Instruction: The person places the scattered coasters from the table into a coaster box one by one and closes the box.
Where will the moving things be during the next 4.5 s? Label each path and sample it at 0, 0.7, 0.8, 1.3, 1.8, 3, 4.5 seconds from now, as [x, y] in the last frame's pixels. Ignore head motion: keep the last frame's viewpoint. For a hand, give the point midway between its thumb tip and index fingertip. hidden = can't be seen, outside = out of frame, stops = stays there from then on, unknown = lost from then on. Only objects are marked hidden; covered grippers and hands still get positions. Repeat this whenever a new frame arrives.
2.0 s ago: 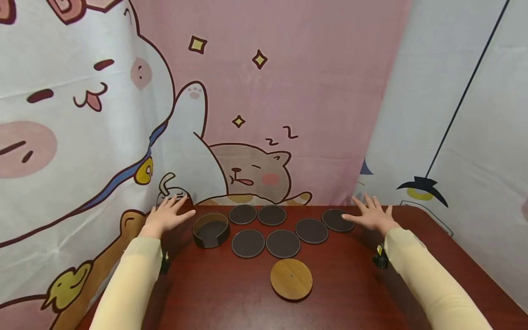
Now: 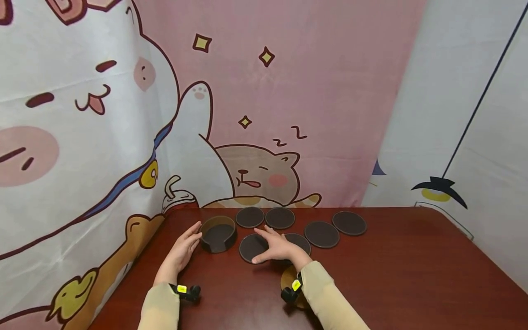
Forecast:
dark round coaster: [254, 248] [255, 248] [255, 248] [255, 249] [254, 246] [252, 227] [225, 226]
right hand: [259, 245] [260, 251] [260, 252] [260, 252] [260, 246] [258, 229] [229, 227]

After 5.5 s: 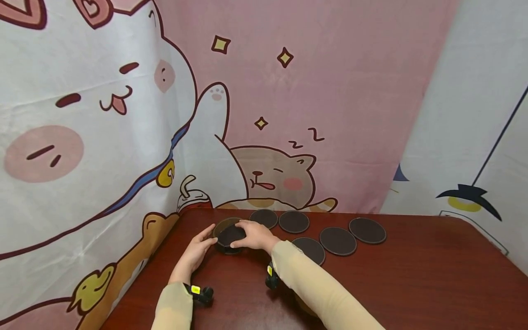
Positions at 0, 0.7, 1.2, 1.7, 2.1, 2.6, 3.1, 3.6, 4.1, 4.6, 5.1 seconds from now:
dark round coaster: [264, 218] [264, 218] [263, 219] [263, 218] [264, 219] [272, 216] [289, 218] [293, 219] [289, 219] [281, 218] [265, 218]
right hand: [238, 235] [264, 218] [268, 218] [265, 220] [265, 221] [273, 217] [292, 219] [295, 220] [292, 220] [285, 220] [268, 220]

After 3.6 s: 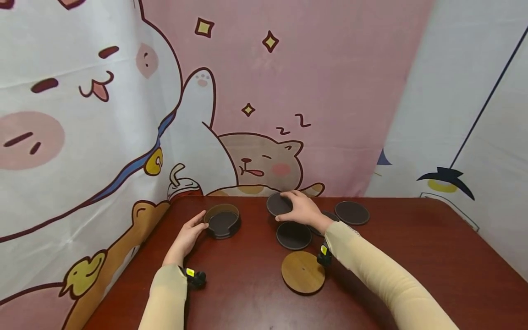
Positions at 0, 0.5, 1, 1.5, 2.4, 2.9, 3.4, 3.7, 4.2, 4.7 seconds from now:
dark round coaster: [280, 204] [277, 205] [270, 204] [254, 204] [228, 216] [226, 217] [223, 218] [222, 222] stops
right hand: [283, 206] [280, 207] [273, 206] [257, 206] [232, 217] [232, 219] [230, 219] [229, 219] [249, 209] [278, 203]

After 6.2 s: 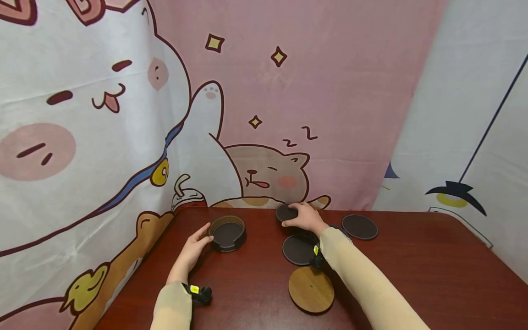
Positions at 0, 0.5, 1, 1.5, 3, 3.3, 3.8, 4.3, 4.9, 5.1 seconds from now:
dark round coaster: [289, 214] [287, 207] [287, 210] [279, 208] [234, 228] [231, 229] [228, 233] stops
right hand: [291, 215] [290, 210] [290, 214] [282, 213] [239, 230] [237, 229] [237, 227] [274, 228] [295, 246] [297, 249]

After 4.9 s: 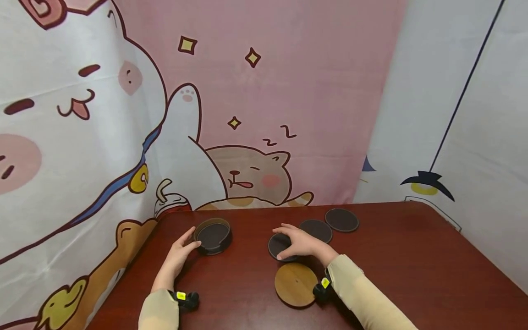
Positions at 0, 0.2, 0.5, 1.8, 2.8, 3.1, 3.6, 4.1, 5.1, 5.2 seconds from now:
dark round coaster: [285, 247] [285, 247] [285, 246] [287, 241] [285, 232] [273, 230] [252, 221] [230, 224] [212, 232] [211, 232]
right hand: [280, 243] [282, 247] [284, 250] [288, 247] [287, 237] [277, 235] [255, 226] [234, 229] [220, 235] [219, 235]

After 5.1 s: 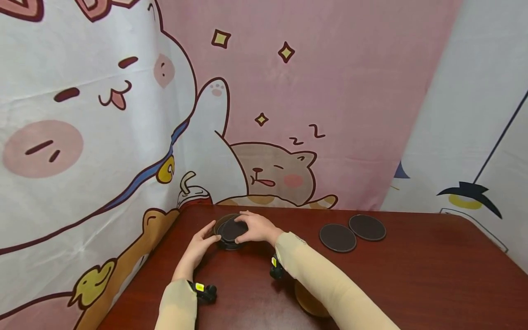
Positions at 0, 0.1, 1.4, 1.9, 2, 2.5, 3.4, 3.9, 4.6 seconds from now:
dark round coaster: [337, 238] [337, 238] [337, 238] [338, 239] [337, 238] [337, 238] [335, 227] [335, 227] [316, 214]
right hand: [240, 232] [239, 232] [330, 230] [337, 239] [337, 240] [337, 242] [335, 230] [334, 230] [316, 219]

